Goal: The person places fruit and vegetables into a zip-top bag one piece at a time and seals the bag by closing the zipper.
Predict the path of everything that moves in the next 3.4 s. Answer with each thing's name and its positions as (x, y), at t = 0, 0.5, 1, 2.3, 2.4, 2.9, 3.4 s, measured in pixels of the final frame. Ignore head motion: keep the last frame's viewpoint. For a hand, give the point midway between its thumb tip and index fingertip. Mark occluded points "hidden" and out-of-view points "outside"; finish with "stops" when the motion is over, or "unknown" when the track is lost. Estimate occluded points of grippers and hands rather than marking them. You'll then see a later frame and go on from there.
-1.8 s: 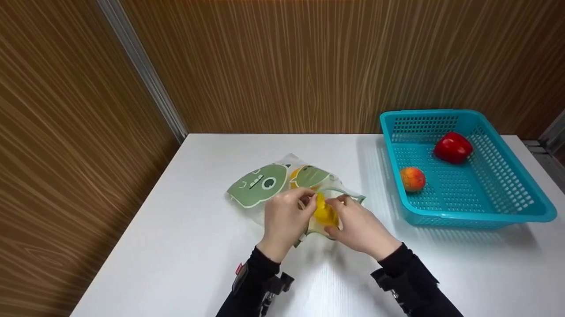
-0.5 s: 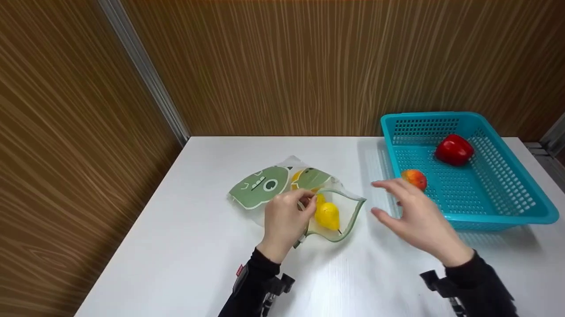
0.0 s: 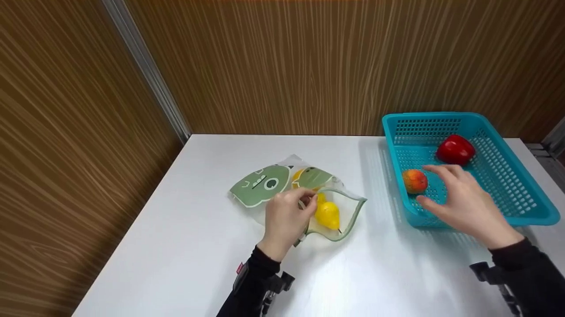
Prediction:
orange-red peach: (415, 181) (415, 181) (415, 181) (407, 184) (408, 182) (423, 159) (408, 164)
right hand: (425, 183) (428, 173) (421, 179) (412, 191) (411, 185) (421, 165) (405, 166)

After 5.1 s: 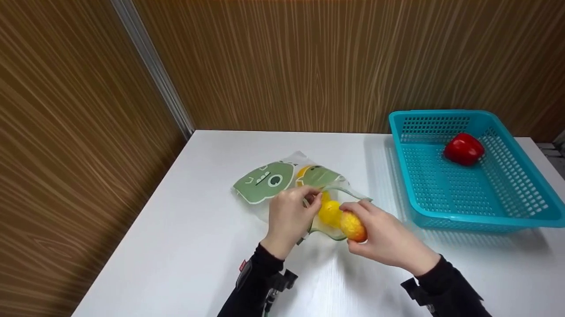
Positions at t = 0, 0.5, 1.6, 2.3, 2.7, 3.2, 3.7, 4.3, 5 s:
orange-red peach: (353, 226) (345, 222) (325, 210) (325, 207) stops
right hand: (349, 223) (341, 219) (327, 211) (326, 205) (330, 206) (343, 219) (345, 219) (356, 216) (403, 211)

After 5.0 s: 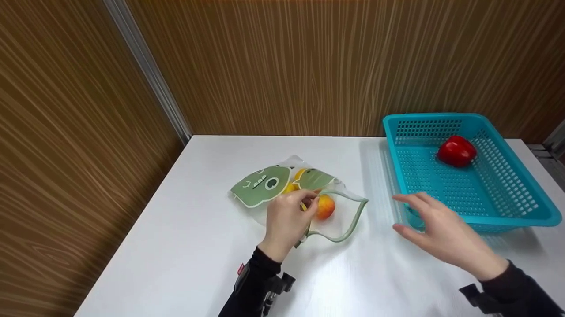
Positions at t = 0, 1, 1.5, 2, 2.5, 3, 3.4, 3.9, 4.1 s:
red bell pepper: (456, 151) (456, 151) (456, 151) (450, 152) (445, 159) (443, 163) (448, 156) (438, 139) (430, 136)
right hand: (398, 212) (457, 151) (452, 130) (450, 143) (445, 155) (443, 160) (449, 155) (441, 140) (433, 139)

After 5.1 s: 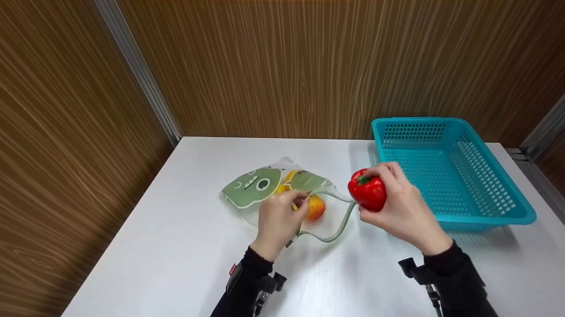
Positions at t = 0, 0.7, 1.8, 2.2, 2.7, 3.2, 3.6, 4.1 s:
red bell pepper: (367, 189) (351, 212) (330, 222) (323, 216) (318, 211) (316, 209) stops
right hand: (367, 194) (352, 214) (329, 221) (324, 212) (317, 211) (310, 203) (310, 205) (317, 212)

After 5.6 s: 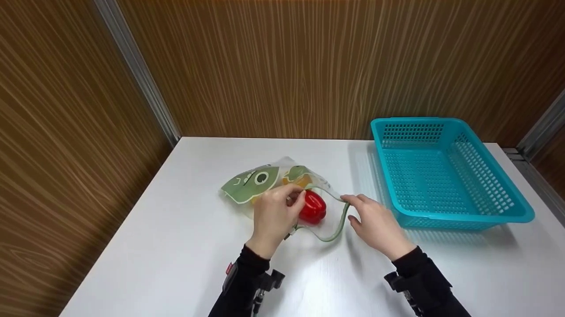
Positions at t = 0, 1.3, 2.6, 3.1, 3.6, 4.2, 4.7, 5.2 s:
clear zip-top bag with green cartoon print: (284, 194) (306, 195) (328, 186) (329, 193) (331, 200) (336, 208) (324, 214) (325, 217)
orange-red peach: hidden hidden (290, 207) (294, 211) (300, 223) (303, 230) (299, 221) (297, 225)
red bell pepper: (312, 207) (307, 213) (310, 202) (318, 206) (324, 221) (328, 229) (323, 230) (323, 235)
left hand: (308, 190) (321, 194) (294, 183) (276, 173) (281, 173) (288, 177) (291, 179) (299, 184)
right hand: (351, 205) (366, 190) (400, 175) (413, 171) (415, 169) (403, 170) (353, 187) (338, 194)

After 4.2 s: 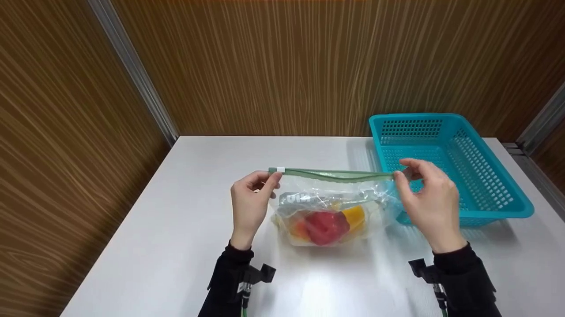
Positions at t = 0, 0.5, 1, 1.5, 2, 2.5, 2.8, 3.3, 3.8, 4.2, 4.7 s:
clear zip-top bag with green cartoon print: (334, 206) (322, 212) (323, 215) (323, 216) (325, 222) (326, 225) (324, 224) (322, 218) (321, 213) (319, 209) (317, 206)
orange-red peach: (301, 229) (297, 220) (295, 224) (296, 222) (297, 227) (298, 230) (297, 228) (295, 225) (294, 222) (294, 219) (293, 217)
red bell pepper: (326, 227) (320, 229) (321, 233) (322, 234) (323, 239) (326, 244) (326, 242) (325, 236) (324, 232) (323, 228) (322, 225)
left hand: (285, 175) (288, 178) (296, 182) (296, 180) (303, 182) (307, 184) (303, 181) (294, 177) (286, 174) (282, 171) (277, 171)
right hand: (401, 167) (351, 185) (336, 192) (334, 185) (313, 184) (313, 187) (316, 185) (326, 182) (334, 179) (340, 177) (346, 175)

